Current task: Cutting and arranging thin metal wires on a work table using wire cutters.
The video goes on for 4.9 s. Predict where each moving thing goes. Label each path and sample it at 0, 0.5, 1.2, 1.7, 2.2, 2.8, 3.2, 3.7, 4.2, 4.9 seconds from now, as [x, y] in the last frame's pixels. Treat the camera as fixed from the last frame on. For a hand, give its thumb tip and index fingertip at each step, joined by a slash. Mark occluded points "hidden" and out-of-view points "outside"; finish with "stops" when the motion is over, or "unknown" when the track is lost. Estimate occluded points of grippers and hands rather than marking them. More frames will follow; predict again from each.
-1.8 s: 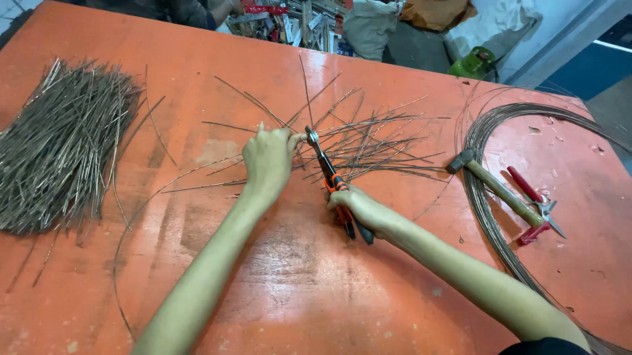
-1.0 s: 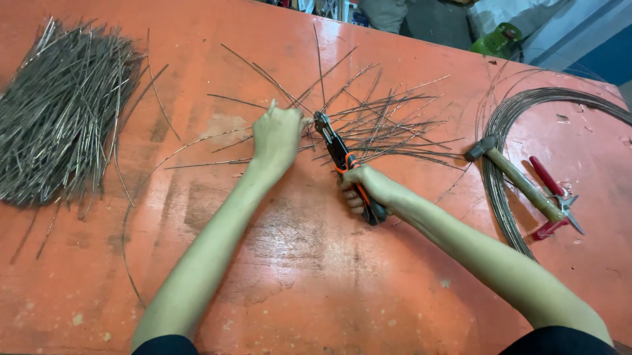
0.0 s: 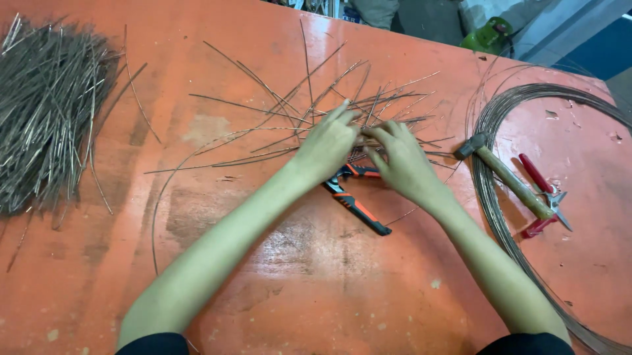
long thin metal wire: [180, 166] [198, 173] [224, 189] [232, 187] [232, 181] [229, 178] [229, 180] [227, 180] [223, 180] [220, 176]
short cut wire piece: hidden hidden [362, 144] [351, 133] [341, 131] stops
left hand: [354, 138]/[355, 132] [303, 128]/[301, 109] [322, 161]/[315, 159] [308, 152]/[314, 141] [300, 145]/[302, 141] [294, 145]/[294, 142] [295, 144]/[295, 143] [298, 145]/[297, 145] [288, 139]/[289, 136] [281, 138]/[284, 136]
right hand: [366, 152]/[365, 134] [393, 134]/[393, 131] [368, 125]/[379, 138] [357, 113]/[366, 123] [351, 112]/[359, 126] [344, 115]/[352, 125] [342, 120]/[352, 128] [363, 115]/[367, 127] [357, 114]/[358, 119] [353, 114]/[356, 119]

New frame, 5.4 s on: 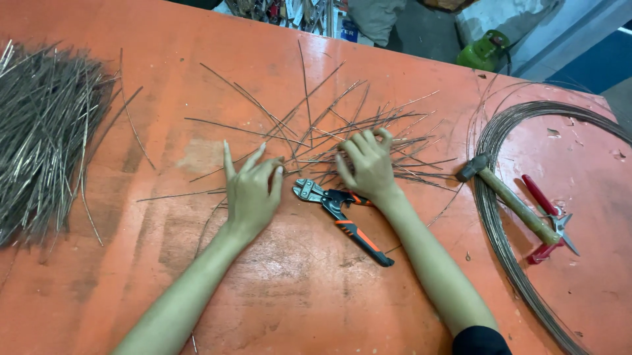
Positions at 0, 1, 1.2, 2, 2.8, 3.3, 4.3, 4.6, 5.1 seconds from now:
long thin metal wire: [214, 211] [216, 214] [225, 217] [209, 213] [199, 225] [219, 226] [214, 227] [209, 228] [215, 233]
left hand: [281, 169]/[284, 167] [289, 173]/[291, 169] [305, 183]/[306, 181] [281, 171]/[282, 166] [272, 181]/[268, 164] [294, 181]/[294, 170] [276, 181]/[276, 178] [269, 179]/[268, 177] [275, 178]/[273, 178]
right hand: [335, 153]/[342, 152] [320, 161]/[326, 159] [339, 157]/[350, 167] [341, 144]/[348, 133] [314, 157]/[340, 158] [308, 165]/[347, 109] [311, 164]/[342, 162] [316, 159]/[341, 148] [355, 246]/[360, 192]

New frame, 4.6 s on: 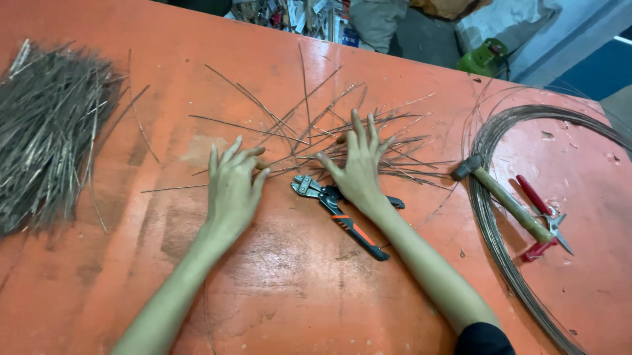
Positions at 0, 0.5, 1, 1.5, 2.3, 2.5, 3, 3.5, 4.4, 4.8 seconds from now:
orange and black wire cutters: [342, 205] [343, 203] [343, 174] [330, 195] [327, 193] [322, 190] [325, 201] [337, 201] [335, 212] [335, 212]
long thin metal wire: [210, 219] [216, 225] [214, 229] [209, 236] [221, 232] [222, 233] [225, 242] [216, 242] [259, 269] [344, 277]
left hand: [268, 173]/[267, 171] [274, 173]/[272, 173] [273, 177]/[273, 175] [259, 167]/[260, 166] [274, 162]/[270, 163] [277, 159]/[272, 159] [282, 168]/[277, 168] [255, 156]/[251, 156] [293, 198]/[290, 184] [331, 205]/[309, 196]
right hand: [314, 154]/[338, 144] [352, 241]/[357, 188] [363, 203]/[355, 190] [338, 221]/[337, 218] [330, 221]/[333, 228] [326, 220]/[335, 226] [327, 230]/[330, 235] [336, 225]/[354, 186] [322, 165]/[330, 165] [358, 145]/[363, 145]

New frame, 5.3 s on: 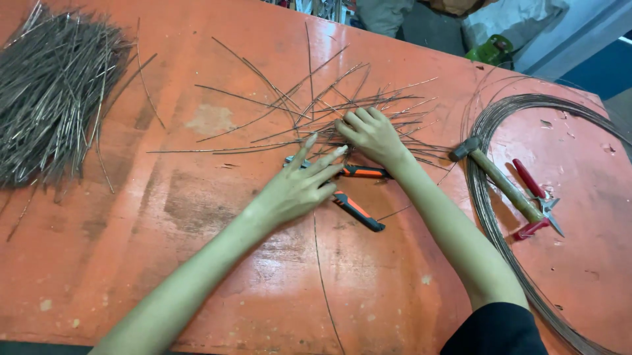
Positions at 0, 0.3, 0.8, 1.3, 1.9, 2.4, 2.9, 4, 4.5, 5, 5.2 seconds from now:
long thin metal wire: [316, 232] [308, 229] [386, 247] [419, 264] [417, 247] [479, 281] [533, 288] [534, 345] [360, 296] [172, 224] [186, 234]
left hand: [339, 195]/[332, 188] [322, 149]/[320, 147] [318, 143]/[302, 134] [313, 159]/[297, 151] [317, 164]/[300, 157] [359, 174]/[343, 166] [403, 180]/[385, 176] [435, 205]/[426, 187] [370, 143]/[386, 141] [226, 117]/[234, 109] [270, 136]/[286, 134]
right hand: [341, 126]/[341, 124] [340, 164]/[342, 149] [346, 209]/[341, 194] [356, 203]/[359, 194] [358, 201]/[351, 188] [408, 219]/[404, 209] [472, 246]/[462, 236] [462, 258]/[455, 246] [345, 211]/[336, 205] [340, 165]/[346, 135] [342, 141]/[352, 108]

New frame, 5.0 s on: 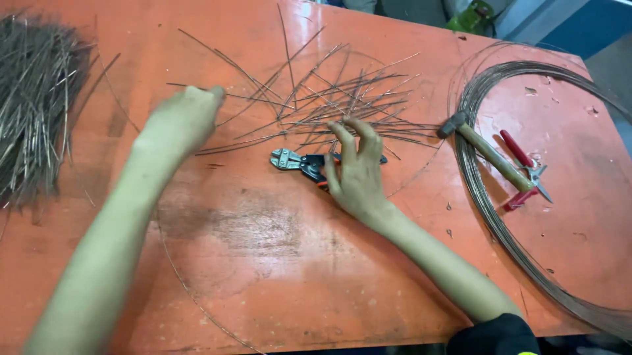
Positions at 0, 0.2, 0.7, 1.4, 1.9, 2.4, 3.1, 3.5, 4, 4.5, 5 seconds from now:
long thin metal wire: [161, 232] [176, 242] [172, 185] [182, 182] [171, 179] [174, 177] [174, 177] [168, 175] [175, 177] [172, 171] [167, 166]
short cut wire piece: hidden hidden hidden [325, 127] [314, 121] [318, 120] [318, 120] [313, 118] [319, 119] stops
left hand: [204, 115]/[212, 106] [252, 132]/[270, 128] [288, 138]/[282, 134] [290, 144]/[283, 149] [271, 131]/[264, 137] [272, 132]/[266, 137] [271, 132]/[267, 135] [262, 125]/[259, 128] [278, 132]/[264, 139] [271, 131]/[261, 126] [283, 143]/[283, 129]
right hand: [328, 156]/[331, 124] [327, 130]/[335, 94] [302, 131]/[301, 124] [331, 131]/[342, 137] [328, 119]/[333, 119] [328, 119]/[335, 122] [331, 117]/[336, 121] [323, 116]/[323, 91] [345, 107]/[346, 116] [338, 108]/[340, 105] [334, 119]/[331, 123]

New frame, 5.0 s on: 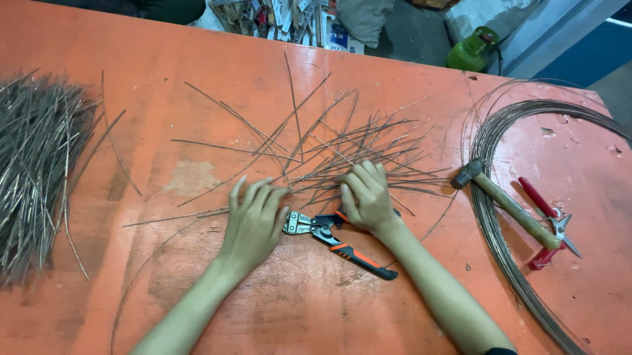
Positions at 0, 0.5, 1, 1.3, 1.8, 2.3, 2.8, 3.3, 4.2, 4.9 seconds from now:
long thin metal wire: [164, 244] [162, 245] [155, 247] [159, 248] [150, 247] [150, 250] [155, 251] [156, 252] [155, 257] [152, 259]
left hand: [288, 207]/[288, 192] [288, 207]/[284, 195] [289, 207]/[282, 205] [291, 209]/[280, 209] [277, 200]/[268, 196] [277, 200]/[270, 195] [289, 210]/[284, 207] [289, 211]/[286, 203] [289, 214]/[288, 198] [289, 213]/[288, 196]
right hand: [342, 185]/[339, 186] [337, 181]/[339, 186] [344, 188]/[346, 189] [350, 187]/[344, 192] [330, 180]/[337, 169] [333, 181]/[334, 172] [317, 194]/[328, 191] [318, 192]/[329, 191] [331, 187]/[325, 185] [331, 187]/[326, 187]

